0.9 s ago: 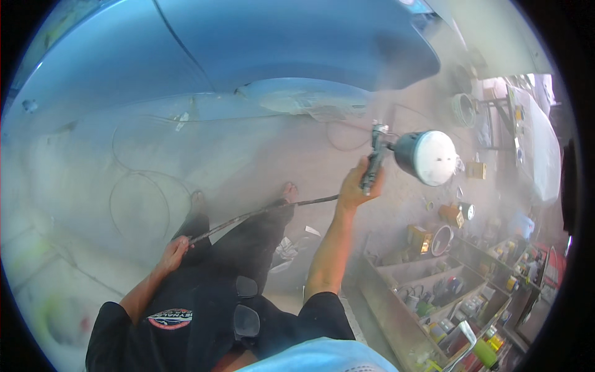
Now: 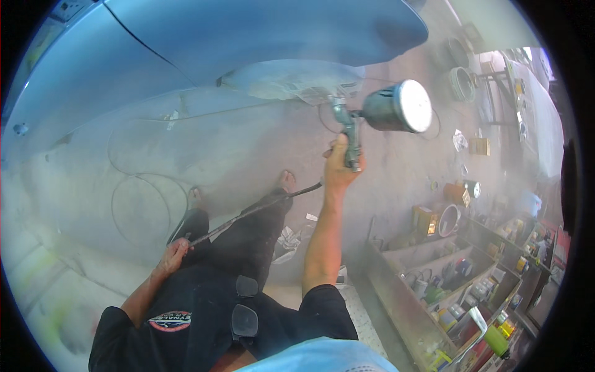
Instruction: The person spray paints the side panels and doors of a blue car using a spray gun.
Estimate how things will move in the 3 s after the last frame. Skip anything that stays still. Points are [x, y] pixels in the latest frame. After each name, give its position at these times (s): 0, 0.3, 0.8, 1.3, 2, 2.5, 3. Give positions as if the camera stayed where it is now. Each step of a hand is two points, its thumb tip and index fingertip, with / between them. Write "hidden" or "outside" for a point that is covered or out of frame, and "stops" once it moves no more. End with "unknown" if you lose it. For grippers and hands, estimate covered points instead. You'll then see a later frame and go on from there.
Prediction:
metal spray gun with paint cup: [366, 114] [421, 147] [321, 128] [221, 127] [292, 124] [396, 146] [257, 125]
black air hose: [256, 209] [269, 207] [236, 209] [228, 213] [233, 212] [256, 194] [235, 204]
left hand: [185, 242]/[191, 251] [189, 242]/[194, 251] [183, 247]/[189, 252] [190, 256]/[198, 258] [179, 249]/[186, 256] [181, 236]/[187, 243] [191, 245]/[195, 240]
right hand: [334, 136]/[339, 139] [401, 148]/[390, 151] [298, 136]/[308, 137] [234, 140]/[234, 133] [274, 143]/[284, 140] [383, 146]/[371, 147] [265, 133]/[268, 128]

